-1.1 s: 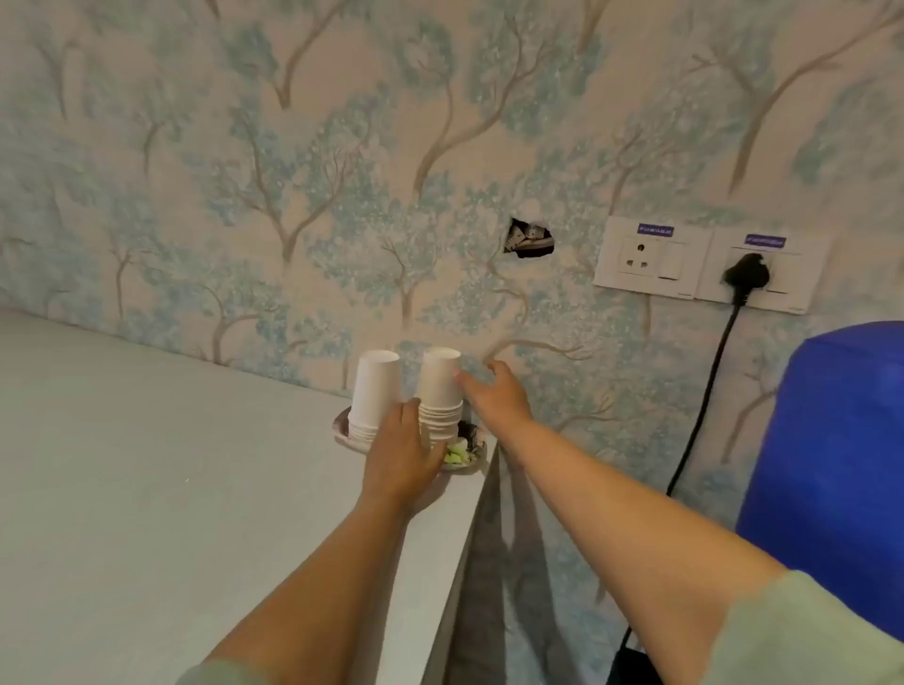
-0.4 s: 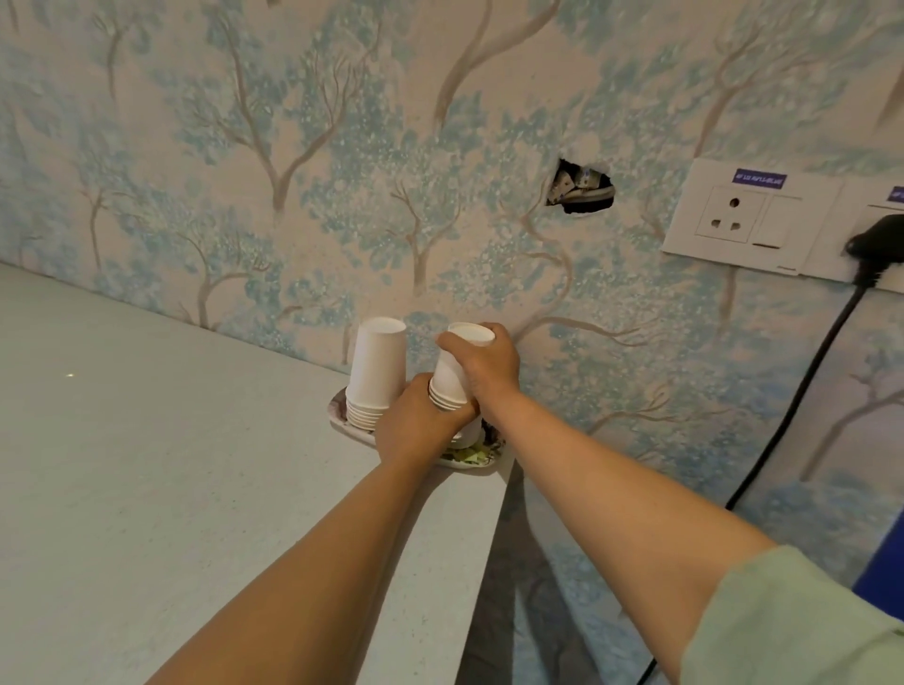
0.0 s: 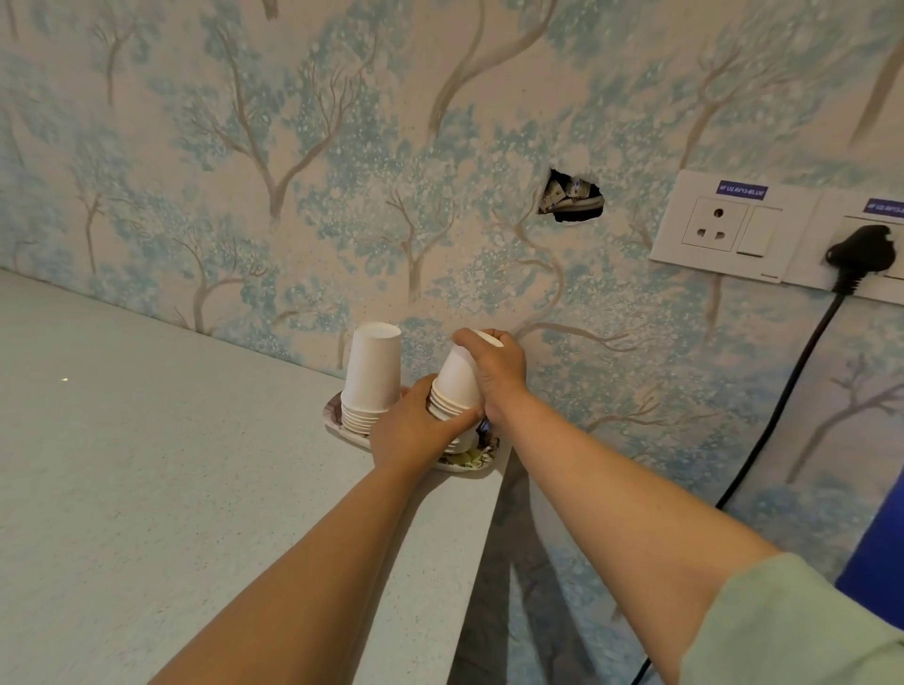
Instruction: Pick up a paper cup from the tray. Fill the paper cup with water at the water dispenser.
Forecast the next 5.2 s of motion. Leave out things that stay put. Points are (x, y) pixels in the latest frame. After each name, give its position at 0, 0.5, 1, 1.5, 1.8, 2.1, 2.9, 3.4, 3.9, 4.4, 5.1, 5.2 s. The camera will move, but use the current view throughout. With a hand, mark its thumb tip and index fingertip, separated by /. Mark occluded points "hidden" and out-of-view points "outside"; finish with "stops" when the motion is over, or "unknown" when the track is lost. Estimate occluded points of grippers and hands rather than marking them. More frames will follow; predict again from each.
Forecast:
white paper cup: (465, 370) (453, 371) (457, 372) (490, 306) (516, 317) (550, 363) outside hidden hidden outside outside outside
left hand: (485, 403)/(446, 377) (473, 407)/(435, 385) (486, 413)/(446, 387) (482, 417)/(442, 394) (491, 420)/(429, 366) (482, 453)/(434, 388) outside/(689, 683) unknown
right hand: (448, 333)/(466, 337) (422, 341)/(442, 340) (437, 346)/(446, 340) (493, 267)/(495, 279) (553, 308)/(531, 326) (595, 364)/(556, 378) outside unknown

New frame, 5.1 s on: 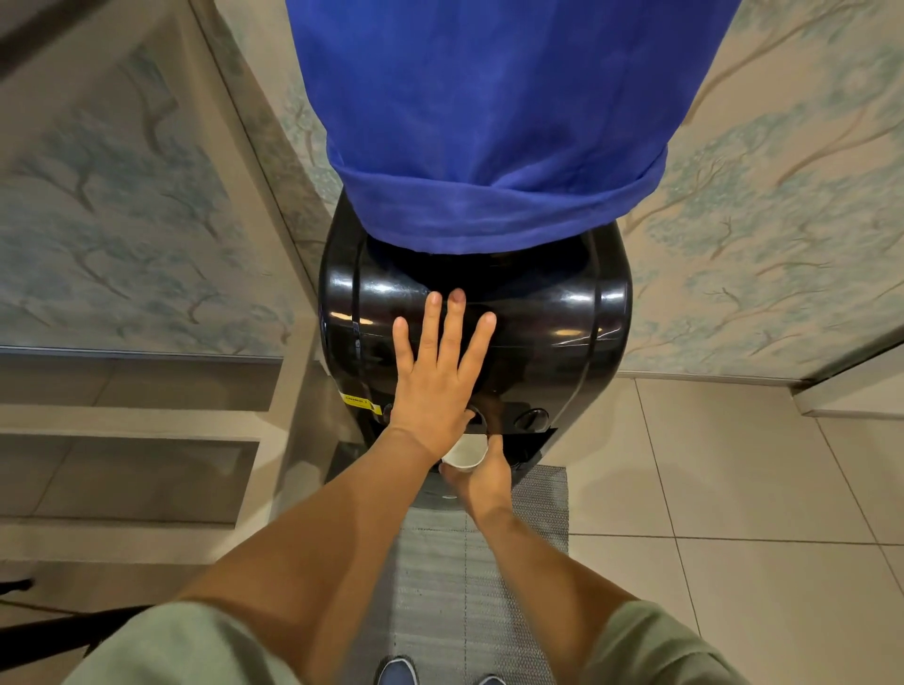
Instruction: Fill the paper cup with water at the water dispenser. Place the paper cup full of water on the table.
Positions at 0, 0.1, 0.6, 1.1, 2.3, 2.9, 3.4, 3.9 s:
white paper cup: (465, 452) (466, 452) (465, 460) (463, 468) (498, 396) outside outside outside
left hand: (466, 416)/(473, 308) (465, 413)/(475, 306) (463, 414)/(471, 309) (472, 424)/(476, 304) (330, 291)/(369, 244) outside outside outside

